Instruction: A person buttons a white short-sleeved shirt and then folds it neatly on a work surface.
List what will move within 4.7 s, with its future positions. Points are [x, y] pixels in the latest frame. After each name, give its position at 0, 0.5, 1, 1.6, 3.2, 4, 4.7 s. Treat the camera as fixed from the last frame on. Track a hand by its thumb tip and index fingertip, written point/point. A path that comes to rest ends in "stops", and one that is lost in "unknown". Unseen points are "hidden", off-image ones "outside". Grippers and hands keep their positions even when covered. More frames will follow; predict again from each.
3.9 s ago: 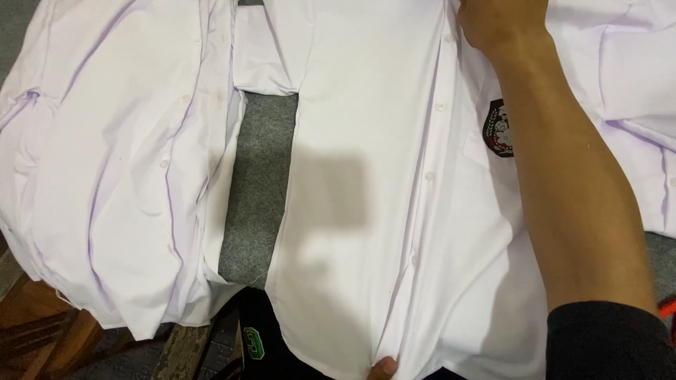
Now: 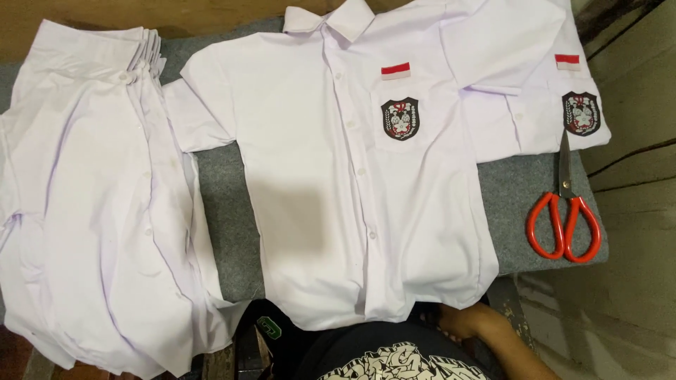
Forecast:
right hand: [439, 322]/[443, 334] [420, 312]/[438, 331] [494, 317]/[513, 293] [517, 301]/[531, 284] [582, 126]/[581, 123] [578, 20]/[577, 24] [555, 29]/[562, 15]

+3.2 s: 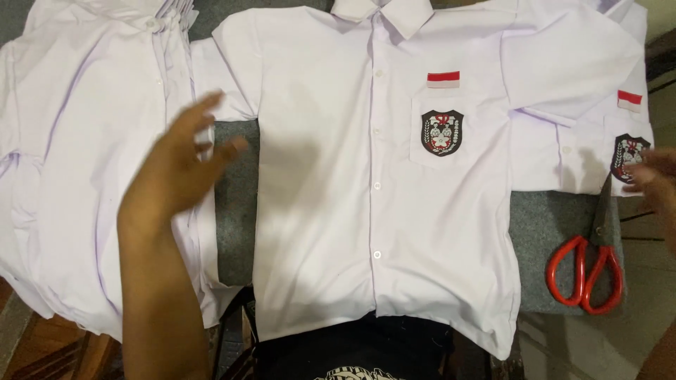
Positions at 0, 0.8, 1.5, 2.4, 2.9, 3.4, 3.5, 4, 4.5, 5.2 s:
white short-sleeved shirt: [378, 174] [383, 172] [387, 171] [391, 171] [399, 168] [428, 163] [405, 174] [388, 109] outside [376, 164]
left hand: [238, 143]/[220, 99] [189, 57]/[168, 32] [345, 7]/outside outside [513, 25]/[510, 28] outside [274, 34]/[262, 64] outside outside [214, 290]/[225, 286]
right hand: [622, 168]/[622, 164] [655, 55]/[653, 59] [632, 60]/[643, 46] [632, 142]/[658, 126] [497, 279]/[500, 282] [588, 212]/[595, 205] [585, 205]/[588, 198] [609, 24]/[616, 18] outside [499, 283]/[497, 268]

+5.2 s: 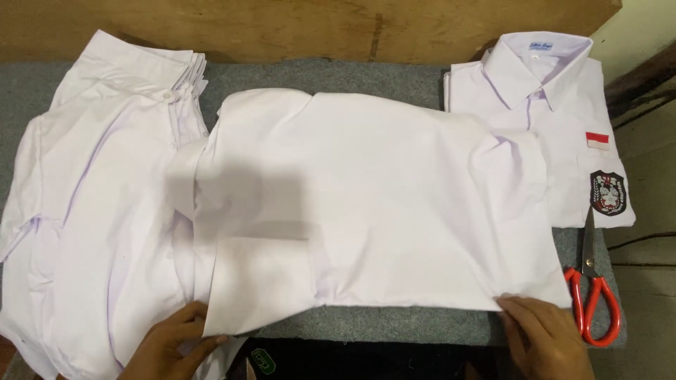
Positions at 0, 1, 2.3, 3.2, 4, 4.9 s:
white short-sleeved shirt: [375, 206] [385, 205] [375, 192] [380, 191] [383, 213] [382, 207]
left hand: [224, 338]/[234, 333] [239, 87]/[224, 90] [166, 105]/[153, 85] [243, 315]/[258, 284] [236, 114]/[212, 121] [225, 54]/[228, 64]
right hand: [502, 315]/[498, 300] [512, 119]/[508, 112] [532, 136]/[535, 143] [540, 210]/[570, 185] [509, 120]/[533, 132] [548, 60]/[559, 88]

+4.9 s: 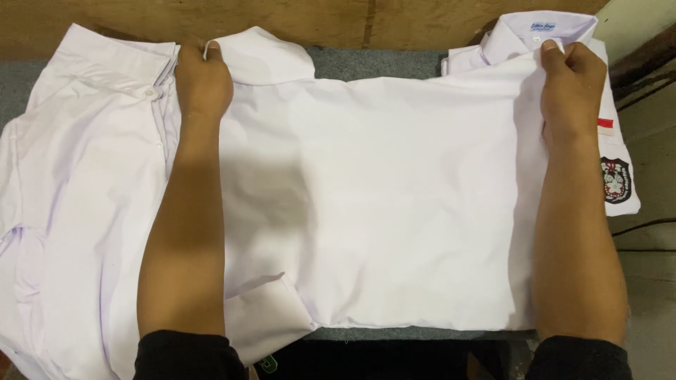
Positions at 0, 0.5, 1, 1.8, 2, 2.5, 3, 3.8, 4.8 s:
left hand: [209, 44]/[212, 55] [181, 42]/[191, 54] [331, 184]/[308, 141] [287, 209]/[258, 165] [326, 298]/[316, 240] [328, 328]/[334, 313] [271, 281]/[255, 238] [277, 249]/[253, 217] [300, 167]/[269, 141]
right hand: [552, 41]/[564, 71] [574, 26]/[591, 36] [413, 169]/[423, 140] [446, 184]/[470, 152] [423, 264]/[445, 213] [384, 283]/[407, 229] [463, 266]/[492, 225] [483, 238]/[508, 208] [457, 168]/[488, 140]

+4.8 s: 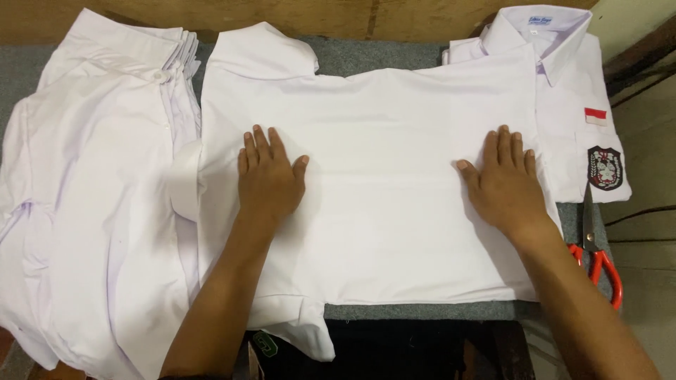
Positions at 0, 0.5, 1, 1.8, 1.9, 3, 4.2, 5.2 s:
left hand: [305, 155]/[275, 130] [313, 106]/[289, 82] [283, 99]/[253, 78] [279, 98]/[249, 80] [279, 99]/[249, 80] [295, 160]/[270, 128] [231, 13]/[225, 23] [256, 3]/outside
right hand: [456, 158]/[486, 132] [412, 98]/[430, 73] [432, 90]/[451, 63] [427, 107]/[441, 81] [439, 105]/[458, 79] [467, 163]/[494, 130] [325, 61]/[307, 68] [316, 17]/outside

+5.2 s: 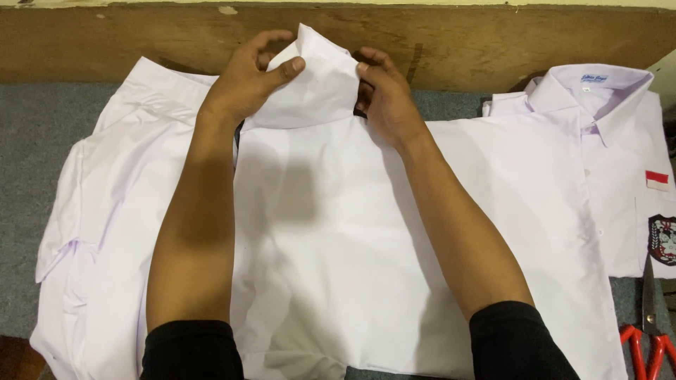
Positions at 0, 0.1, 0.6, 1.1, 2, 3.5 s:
left hand: [303, 62]/[292, 37] [315, 67]/[308, 33] [301, 76]/[295, 75] [295, 44]/[285, 18] [368, 143]/[345, 113] [391, 235]/[376, 194]
right hand: [359, 72]/[362, 52] [366, 79]/[355, 45] [362, 110]/[355, 102] [357, 69]/[355, 41] [402, 153]/[423, 127] [420, 230]/[434, 192]

